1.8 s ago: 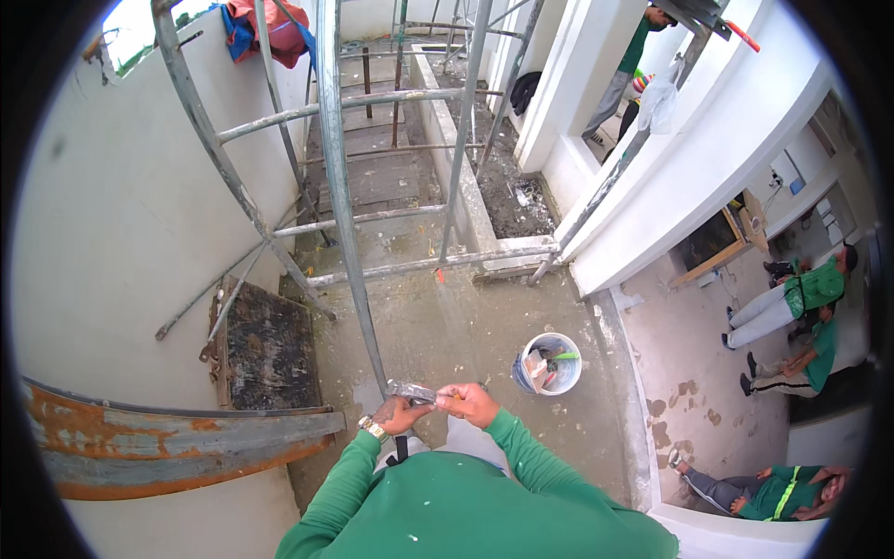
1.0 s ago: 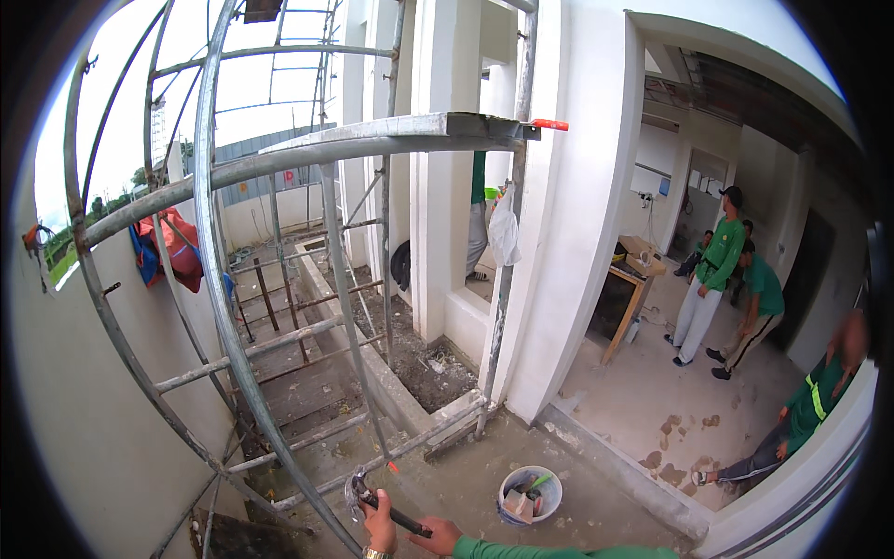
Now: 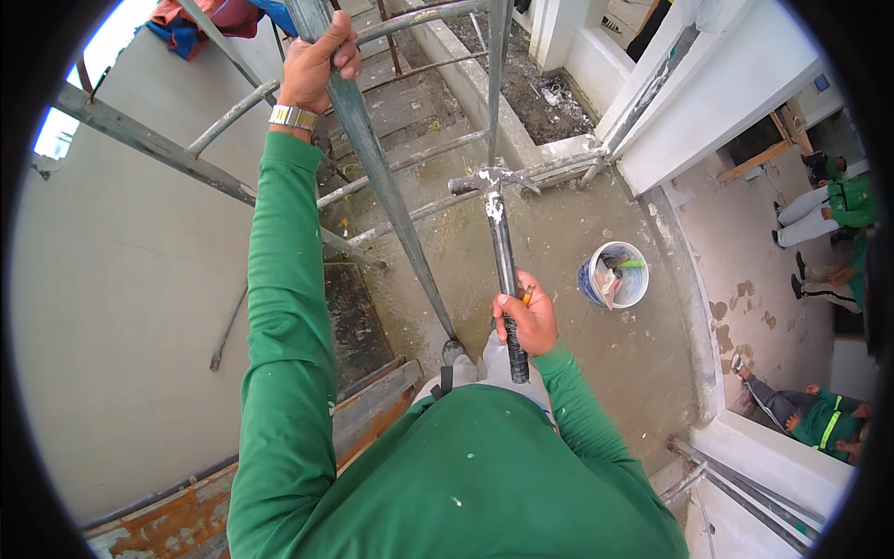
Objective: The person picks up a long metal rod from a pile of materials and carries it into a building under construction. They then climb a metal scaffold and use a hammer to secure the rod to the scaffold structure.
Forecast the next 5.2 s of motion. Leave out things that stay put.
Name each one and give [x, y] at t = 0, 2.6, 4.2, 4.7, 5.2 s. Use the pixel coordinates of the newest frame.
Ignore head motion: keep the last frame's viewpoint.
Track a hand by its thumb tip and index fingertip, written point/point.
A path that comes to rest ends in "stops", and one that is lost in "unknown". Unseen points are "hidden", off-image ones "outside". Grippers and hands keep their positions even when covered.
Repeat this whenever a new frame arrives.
claw hammer: [504, 259] [447, 298] [419, 301] [446, 294] [409, 311]
long gray metal rod: [363, 140] [328, 236] [337, 248] stops
yellow pencil: [528, 295] [465, 298] hidden hidden hidden
left hand: [334, 15]/[349, 36] [222, 79]/[231, 89] [310, 243]/[345, 247] stops
right hand: [504, 295]/[500, 274] [442, 304]/[443, 294] [419, 318]/[417, 317] [435, 311]/[432, 310] [404, 330]/[407, 328]

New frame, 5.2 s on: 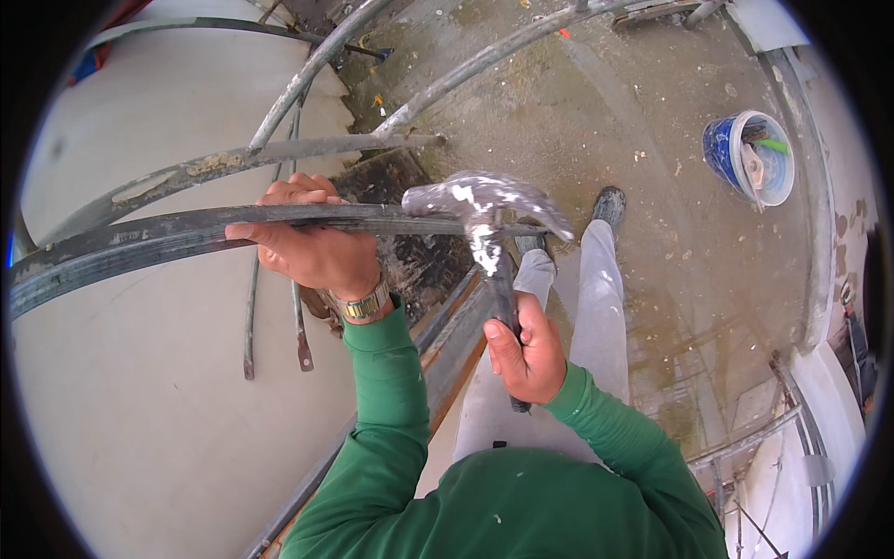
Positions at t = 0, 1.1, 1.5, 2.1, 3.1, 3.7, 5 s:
claw hammer: [497, 279] [675, 421] [582, 555] outside outside outside [715, 431]
long gray metal rod: [286, 221] [121, 247] [121, 247] hidden hidden hidden hidden
left hand: [225, 247]/[314, 204] [385, 264]/[379, 232] [189, 253]/[233, 169] unknown
right hand: [491, 329]/[497, 314] [682, 384]/[684, 392] [669, 404]/[677, 400] [440, 524]/[461, 512] [556, 392]/[586, 367] [549, 423]/[572, 402] [695, 398]/[683, 415]

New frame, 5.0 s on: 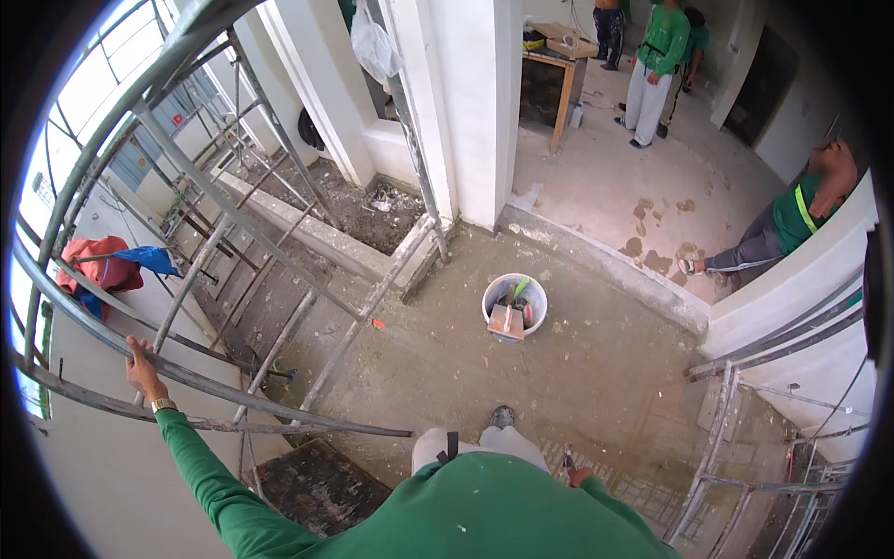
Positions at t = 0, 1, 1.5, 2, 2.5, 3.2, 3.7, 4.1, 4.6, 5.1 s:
claw hammer: [570, 465] [562, 307] [538, 312] [529, 292] stops
long gray metal rod: [154, 365] [224, 421] [224, 421] [224, 421] [224, 421] [224, 421] [140, 360] [138, 289] [195, 152] [226, 154]
left hand: [129, 335]/[133, 336] [445, 408]/[448, 419] [580, 466]/[582, 480] [598, 471]/[601, 477] [595, 473]/[600, 473] [401, 413]/[405, 419] [200, 375]/[184, 394] [203, 316]/[203, 323] [267, 197]/[265, 202] [304, 191]/[294, 197]
right hand: [569, 467]/[571, 483] [558, 319]/[561, 323] [535, 314]/[536, 323] [550, 302]/[547, 303] [600, 295]/[608, 296] [557, 306]/[564, 314] [538, 319]/[545, 329] [543, 327]/[548, 339] [547, 337]/[550, 348] [572, 384]/[574, 396]

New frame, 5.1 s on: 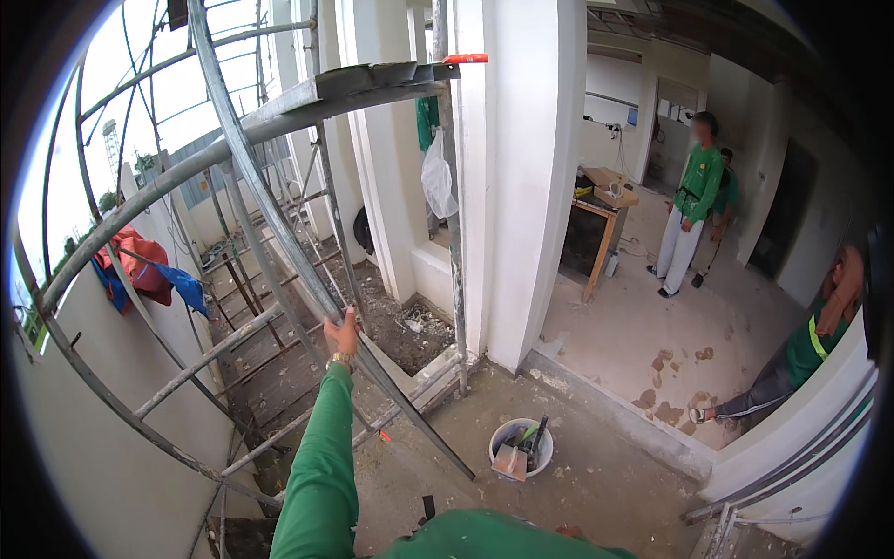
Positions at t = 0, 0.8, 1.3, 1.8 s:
long gray metal rod: [291, 245] [349, 300] [347, 311] [347, 311]
yellow pencil: hidden [516, 465] [273, 299] hidden
left hand: [351, 307]/[340, 308] [397, 334]/[353, 322] [352, 445]/[329, 429] [119, 398]/[108, 375]
right hand: [561, 528]/[560, 538] [506, 440]/[502, 457] [253, 310]/[238, 296] unknown

